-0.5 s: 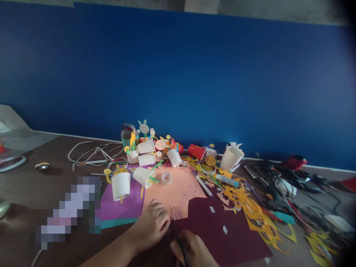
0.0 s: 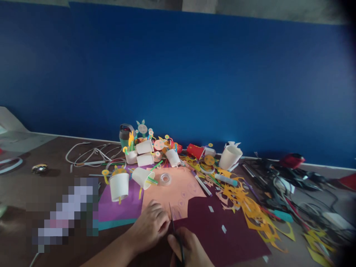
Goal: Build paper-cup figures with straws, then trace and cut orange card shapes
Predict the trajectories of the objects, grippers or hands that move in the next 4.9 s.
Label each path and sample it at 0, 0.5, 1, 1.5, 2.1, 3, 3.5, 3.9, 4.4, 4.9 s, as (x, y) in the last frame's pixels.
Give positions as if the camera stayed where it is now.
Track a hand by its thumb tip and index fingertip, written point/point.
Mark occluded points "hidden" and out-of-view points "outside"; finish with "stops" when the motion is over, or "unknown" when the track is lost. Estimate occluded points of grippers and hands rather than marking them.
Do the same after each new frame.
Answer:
black-handled scissors: (175, 234) (176, 234) (173, 234) (174, 237) (175, 232) (196, 189) (195, 189) (192, 195) stops
left hand: (166, 219)/(165, 227) (164, 212)/(165, 220) (163, 212)/(164, 221) (163, 212)/(165, 220) (164, 212)/(166, 219) (183, 187)/(180, 188) unknown
right hand: (167, 234)/(170, 244) (170, 238)/(171, 245) (167, 237)/(169, 244) (164, 253)/(172, 247) (162, 234)/(170, 237) (188, 193)/(193, 186) (192, 194)/(190, 191) (190, 203)/(186, 198) (194, 203)/(187, 199) (190, 200)/(185, 196)

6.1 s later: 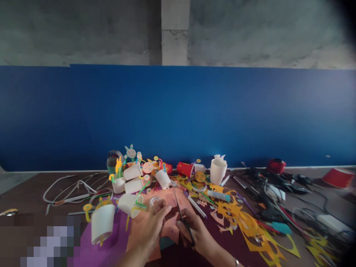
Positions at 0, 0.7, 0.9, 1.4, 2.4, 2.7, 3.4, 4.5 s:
black-handled scissors: (182, 218) (182, 218) (181, 218) (182, 217) (182, 216) (191, 208) (198, 206) (181, 220)
left hand: (171, 206)/(167, 205) (168, 205)/(165, 204) (167, 205)/(164, 202) (167, 205)/(164, 201) (165, 202)/(161, 200) (166, 204)/(164, 200) (181, 213)/(178, 215) (170, 206)/(167, 208)
right hand: (177, 221)/(179, 223) (176, 221)/(178, 223) (176, 220)/(178, 224) (176, 221)/(180, 224) (175, 223)/(181, 224) (182, 213)/(186, 210) (187, 206)/(193, 203) (177, 227)/(179, 227)

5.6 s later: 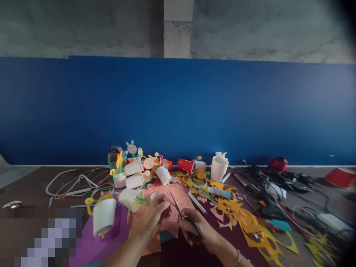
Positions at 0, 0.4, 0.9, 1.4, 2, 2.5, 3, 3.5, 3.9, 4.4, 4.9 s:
left hand: (170, 202)/(167, 204) (170, 202)/(166, 204) (170, 201)/(166, 204) (171, 203)/(168, 206) (171, 203)/(168, 207) stops

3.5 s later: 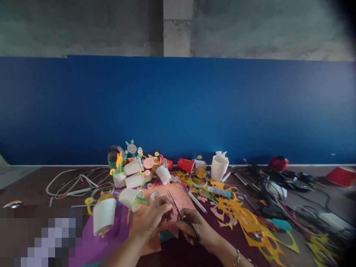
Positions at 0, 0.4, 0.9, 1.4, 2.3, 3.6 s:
black-handled scissors: (181, 217) (182, 217) (182, 217) (183, 218) (188, 211) (191, 204)
left hand: (172, 206)/(170, 208) (173, 207)/(172, 209) (172, 207)/(170, 207) (172, 208)/(169, 208) (173, 203)/(172, 204) (168, 210)/(174, 200)
right hand: (176, 222)/(180, 224) (177, 224)/(181, 223) (178, 224)/(182, 224) (181, 226)/(183, 226) (182, 217)/(185, 214) (185, 214)/(188, 204)

